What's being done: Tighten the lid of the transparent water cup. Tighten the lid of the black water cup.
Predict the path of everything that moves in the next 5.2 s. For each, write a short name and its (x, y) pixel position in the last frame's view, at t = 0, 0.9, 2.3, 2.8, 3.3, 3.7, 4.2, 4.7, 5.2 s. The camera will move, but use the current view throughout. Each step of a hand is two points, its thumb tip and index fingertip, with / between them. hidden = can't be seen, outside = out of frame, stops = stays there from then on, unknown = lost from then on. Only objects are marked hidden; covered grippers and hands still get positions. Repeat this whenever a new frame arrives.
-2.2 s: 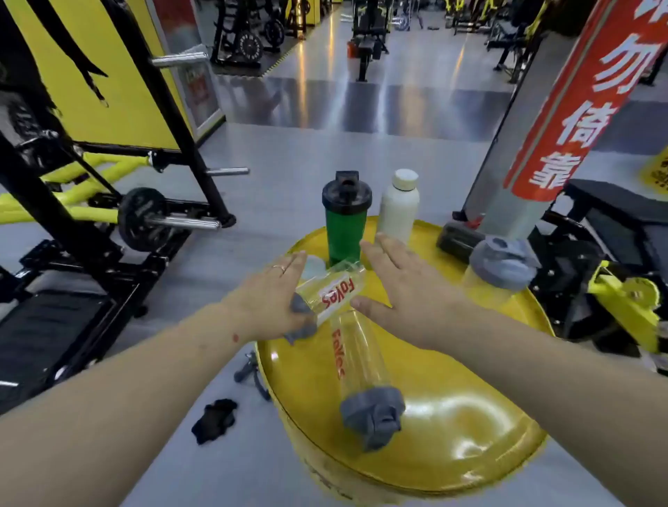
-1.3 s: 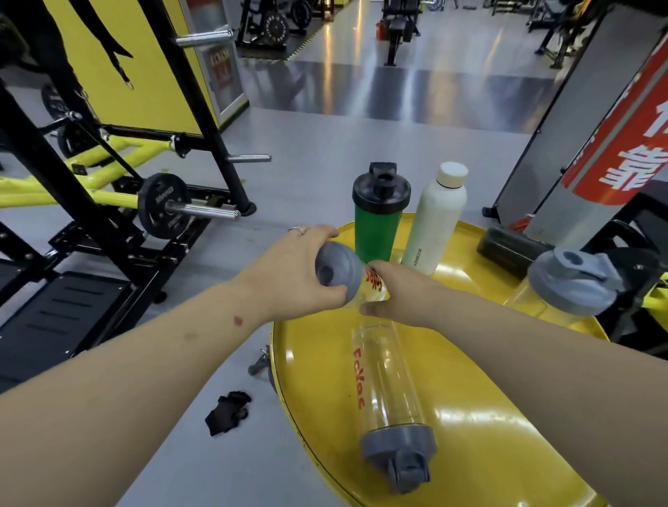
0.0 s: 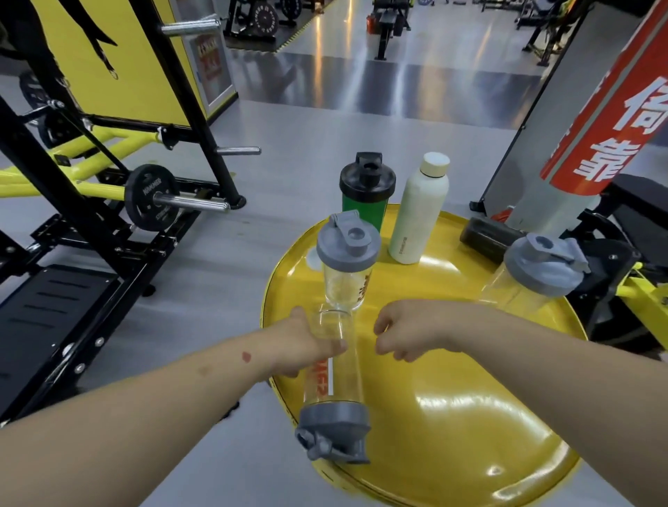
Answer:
clear shaker cup with grey lid: (334, 385) (382, 388) (435, 290) stops
left hand: (351, 340)/(309, 315) (342, 330)/(323, 330) (447, 314)/(420, 257) (448, 306)/(424, 237) (449, 301)/(431, 241) (448, 277)/(437, 234) (381, 184)/(378, 126) (389, 203)/(375, 150) (386, 206)/(376, 154)
right hand: (374, 349)/(380, 335) (362, 385)/(364, 340) (448, 308)/(451, 261) (447, 301)/(450, 250) (455, 302)/(454, 255) (450, 295)/(458, 247) (430, 178)/(435, 129) (419, 194)/(416, 163) (431, 201)/(421, 169)

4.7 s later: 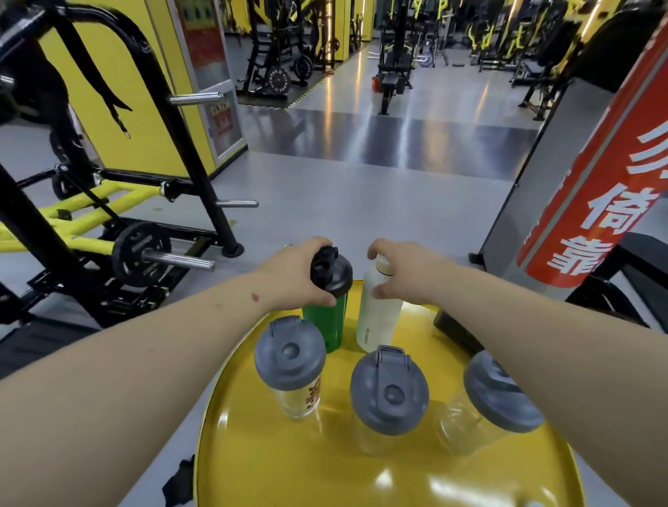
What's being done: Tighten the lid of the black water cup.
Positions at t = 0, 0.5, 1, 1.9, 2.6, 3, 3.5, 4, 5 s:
clear shaker cup with grey lid and red logo: (488, 405) (488, 405) (488, 405) (480, 397) (467, 408) stops
black shaker cup: (459, 332) (459, 332) (459, 332) (459, 332) (459, 332) (459, 332) (485, 333) (493, 337) (472, 324)
white water bottle: (380, 305) (388, 309) (391, 303) (391, 287) stops
left hand: (338, 305)/(330, 243) (335, 309)/(330, 248) (380, 289)/(374, 225) (485, 413)/(490, 359) (417, 435)/(431, 354) (484, 385)/(466, 319) (489, 350)/(490, 312) (483, 349)/(482, 311) (465, 324)/(463, 295)
right hand: (373, 292)/(374, 255) (386, 302)/(379, 263) (405, 307)/(404, 247) (536, 423)/(494, 358) (527, 453)/(460, 364) (559, 391)/(479, 324) (486, 361)/(480, 321) (495, 359)/(482, 316) (481, 347)/(450, 293)

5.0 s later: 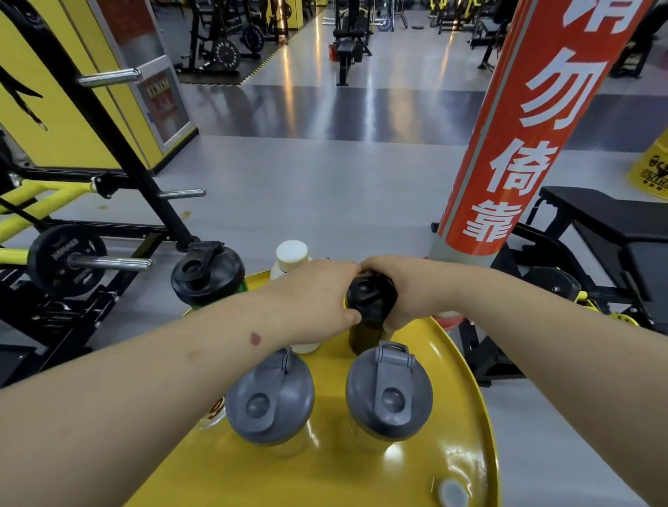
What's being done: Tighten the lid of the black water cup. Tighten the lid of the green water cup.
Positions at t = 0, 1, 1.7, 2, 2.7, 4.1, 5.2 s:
clear shaker cup with grey lid and white label: (212, 413) (212, 413) (212, 413) (212, 413) (203, 381) (204, 386) (205, 389)
black shaker cup: (369, 309) (379, 305) (332, 330) stops
left hand: (361, 312)/(365, 279) (367, 301)/(366, 287) (122, 309)/(143, 305) (98, 357)/(113, 348) (91, 336)/(119, 369) (94, 349)/(124, 373) (95, 343)/(127, 363)
right hand: (387, 332)/(359, 276) (389, 326)/(377, 262) (209, 293)/(210, 301) (154, 281)/(200, 325) (167, 302)/(216, 355) (158, 318)/(206, 372) (157, 323)/(213, 364)

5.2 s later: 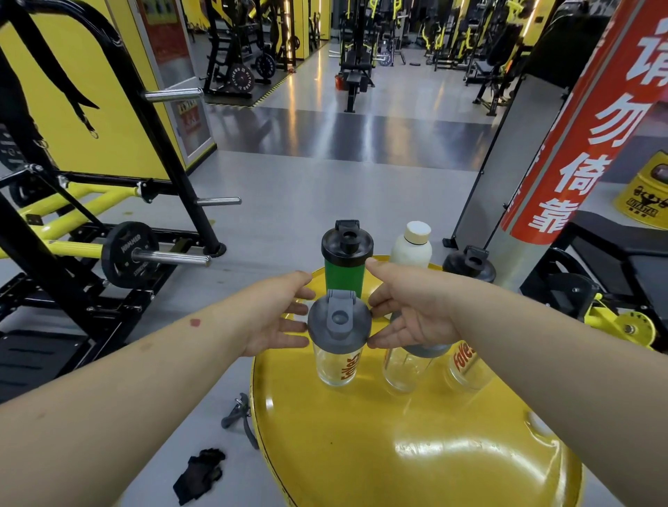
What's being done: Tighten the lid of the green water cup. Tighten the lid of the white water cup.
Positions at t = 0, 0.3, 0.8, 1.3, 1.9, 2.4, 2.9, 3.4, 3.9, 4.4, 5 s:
clear shaker cup with grey lid and white label: (338, 339) (338, 357) stops
clear shaker cup with grey lid: (412, 356) (412, 356) (415, 341) (422, 345) stops
white water bottle: (411, 251) (411, 251) (411, 251) (411, 251) (411, 251) (411, 251) (411, 251) (411, 251) (411, 251) (416, 262) (419, 264)
left hand: (312, 279)/(317, 300) (367, 272)/(377, 273) (412, 287)/(405, 308) (415, 287)/(411, 315) (413, 287)/(409, 314) (333, 220)/(341, 238) (327, 235)/(328, 233) (317, 225)/(327, 239) (366, 185)/(374, 187) (428, 249)/(413, 239) (412, 259)/(408, 245)
right hand: (364, 263)/(373, 306) (422, 233)/(418, 275) (437, 262)/(441, 294) (450, 272)/(444, 305) (448, 273)/(445, 305) (418, 199)/(406, 235) (370, 209)/(362, 236) (379, 210)/(368, 238) (442, 166)/(422, 194) (420, 264)/(417, 245) (419, 267)/(417, 249)

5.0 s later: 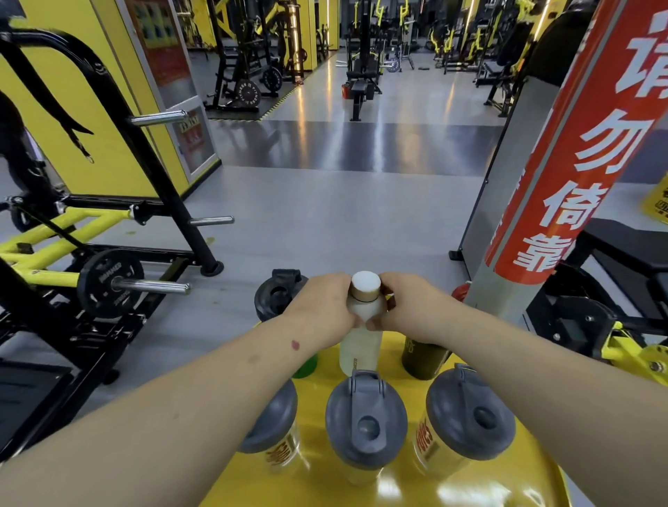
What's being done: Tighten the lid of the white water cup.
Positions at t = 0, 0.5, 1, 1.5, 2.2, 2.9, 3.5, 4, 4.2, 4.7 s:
black shaker cup: (426, 353) (426, 353) (426, 353) (440, 333) (443, 335) (451, 338) stops
white water bottle: (361, 326) (383, 332) stops
left hand: (359, 316)/(353, 299) (375, 273)/(373, 242) (445, 273)/(425, 280) (452, 271)/(427, 294) (445, 274)/(420, 308) (449, 285)/(429, 326) (478, 357)/(448, 387) (482, 368)/(451, 406) (478, 366)/(445, 403) (478, 373)/(444, 405)
right hand: (368, 325)/(370, 300) (426, 270)/(417, 258) (483, 263)/(471, 302) (475, 276)/(463, 314) (478, 281)/(463, 316) (503, 288)/(488, 321) (515, 355)/(492, 400) (520, 362)/(502, 394) (523, 363)/(500, 407) (526, 364)/(498, 407)

